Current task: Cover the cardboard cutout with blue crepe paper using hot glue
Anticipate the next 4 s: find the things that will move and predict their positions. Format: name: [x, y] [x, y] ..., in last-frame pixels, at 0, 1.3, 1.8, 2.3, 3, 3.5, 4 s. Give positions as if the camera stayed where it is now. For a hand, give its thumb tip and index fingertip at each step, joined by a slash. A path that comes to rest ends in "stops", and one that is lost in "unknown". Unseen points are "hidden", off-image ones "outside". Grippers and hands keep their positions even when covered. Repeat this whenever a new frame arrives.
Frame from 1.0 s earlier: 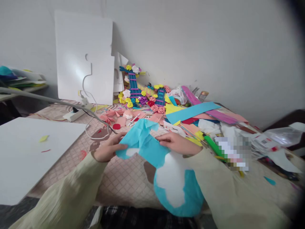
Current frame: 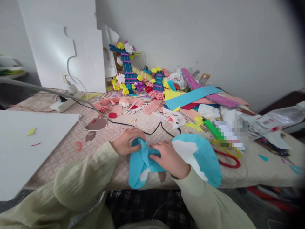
blue paper-covered cardboard cutout: [177, 158] [174, 170] [177, 167] [139, 147] [139, 145] stops
left hand: [141, 147]/[146, 141] [132, 151]/[138, 142] [134, 133]/[136, 127] [126, 116]/[126, 110] [175, 185]/[191, 173] [118, 194]/[120, 199] [103, 182]/[115, 171]
right hand: [150, 155]/[149, 152] [210, 179]/[215, 173] [221, 185]/[218, 183] [173, 205]/[170, 210] [159, 183]/[153, 183] [187, 194]/[173, 191] [151, 129]/[150, 132]

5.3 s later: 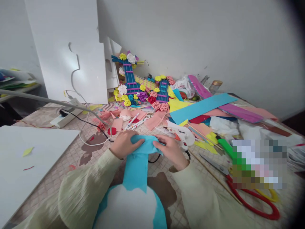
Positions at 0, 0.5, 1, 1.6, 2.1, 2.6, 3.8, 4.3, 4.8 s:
blue paper-covered cardboard cutout: [134, 189] [130, 189] [130, 189] [128, 188] [127, 189] [126, 192] [127, 196] stops
left hand: [144, 139]/[139, 137] [137, 138]/[134, 136] [155, 160]/[151, 146] [144, 145]/[143, 145] [142, 140]/[140, 143] [139, 141]/[137, 145] [143, 145]/[140, 149] [142, 143]/[140, 145] [143, 142]/[140, 143]
right hand: [153, 142]/[151, 138] [151, 143]/[154, 152] [150, 145]/[153, 156] [150, 146]/[147, 150] [148, 145]/[147, 148] [148, 142]/[147, 148] [146, 142]/[149, 153] [144, 145]/[148, 153] [144, 145]/[148, 153]

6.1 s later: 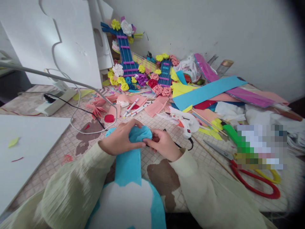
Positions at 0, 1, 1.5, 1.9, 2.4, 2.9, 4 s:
left hand: [144, 142]/[141, 129] [140, 141]/[141, 132] [143, 139]/[142, 125] [144, 133]/[143, 128] [145, 134]/[143, 128] [144, 134]/[143, 128] [143, 128]/[137, 132]

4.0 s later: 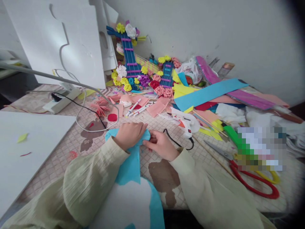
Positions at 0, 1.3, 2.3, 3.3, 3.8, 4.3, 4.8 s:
blue paper-covered cardboard cutout: [128, 182] [128, 184] [127, 182] [126, 180] [127, 174] [129, 176] [129, 178]
white hot glue gun: [186, 120] [186, 120] [186, 120] [206, 105] [172, 140] [164, 149] [162, 150]
left hand: [146, 127]/[139, 131] [145, 127]/[139, 131] [141, 128]/[139, 128] [137, 120]/[133, 127] [137, 119]/[133, 126] [139, 119]/[136, 127] [140, 121]/[135, 127]
right hand: [143, 143]/[145, 140] [147, 129]/[148, 141] [137, 140]/[141, 137] [204, 114]/[198, 114] [171, 140]/[166, 136] [167, 147]/[160, 144] [165, 148]/[161, 146]

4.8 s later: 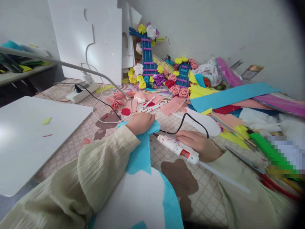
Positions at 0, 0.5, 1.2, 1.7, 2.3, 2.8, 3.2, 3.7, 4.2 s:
white hot glue gun: [178, 148] [178, 148] [178, 150] [178, 149] [181, 148] [182, 146] [183, 147] [180, 148] [189, 144]
right hand: [182, 146]/[176, 144] [181, 145]/[177, 146] [179, 148]/[179, 149] [180, 147]/[181, 149] [182, 147]/[184, 148] [183, 147]/[186, 148] [184, 147]/[187, 148] [180, 149]/[182, 148] [187, 147]/[184, 143]

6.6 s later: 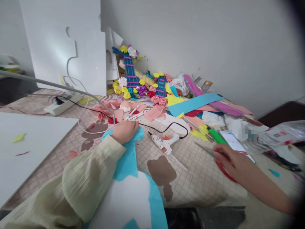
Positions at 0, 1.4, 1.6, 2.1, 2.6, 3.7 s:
thin wooden stick: [210, 151] [151, 137] [150, 139] [151, 138] [152, 136] [204, 153]
left hand: [138, 123]/[133, 129] [142, 126]/[137, 130] [142, 127]/[138, 129] [143, 127]/[138, 132] [142, 127]/[137, 131] [137, 131]/[141, 125]
right hand: [212, 154]/[212, 154] [156, 137]/[154, 138] [156, 137]/[155, 139] [156, 137]/[155, 140] [160, 136]/[158, 140] [142, 148]/[140, 144]

